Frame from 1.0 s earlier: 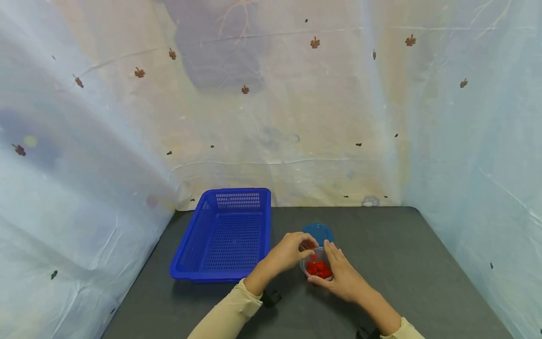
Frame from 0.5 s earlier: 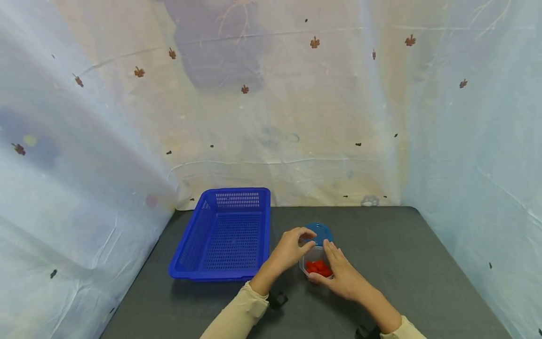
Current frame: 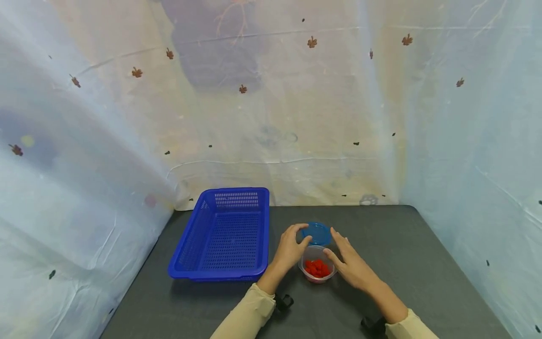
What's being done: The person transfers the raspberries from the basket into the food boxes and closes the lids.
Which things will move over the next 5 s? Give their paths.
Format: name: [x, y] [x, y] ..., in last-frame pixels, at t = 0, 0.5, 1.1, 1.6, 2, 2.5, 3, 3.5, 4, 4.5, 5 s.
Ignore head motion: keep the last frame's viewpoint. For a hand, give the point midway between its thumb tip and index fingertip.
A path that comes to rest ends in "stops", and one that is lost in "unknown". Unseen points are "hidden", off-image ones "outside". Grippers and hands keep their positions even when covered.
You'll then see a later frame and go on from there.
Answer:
right hand: [326, 241] [332, 233] [326, 236] [324, 236] [322, 237] [322, 238] [321, 237] [322, 236] [325, 230] [329, 228] [333, 227]

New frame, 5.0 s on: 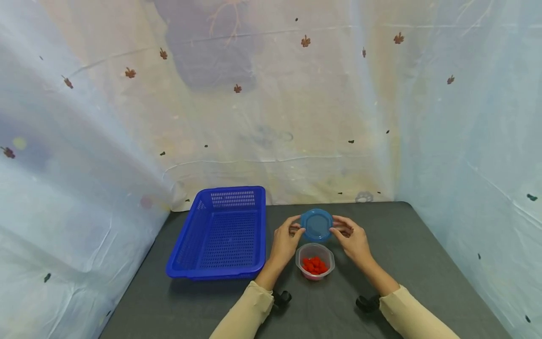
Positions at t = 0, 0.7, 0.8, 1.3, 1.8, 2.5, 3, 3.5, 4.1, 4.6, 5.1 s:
round translucent blue lid: [317, 225] [317, 231] [318, 232] [318, 239] [318, 243] [317, 250] [315, 254] stops
left hand: [300, 223] [301, 228] [301, 229] [301, 235] [303, 241] [303, 249] [302, 257] stops
right hand: [329, 224] [330, 234] [330, 235] [330, 243] [331, 246] [328, 253] [325, 258] stops

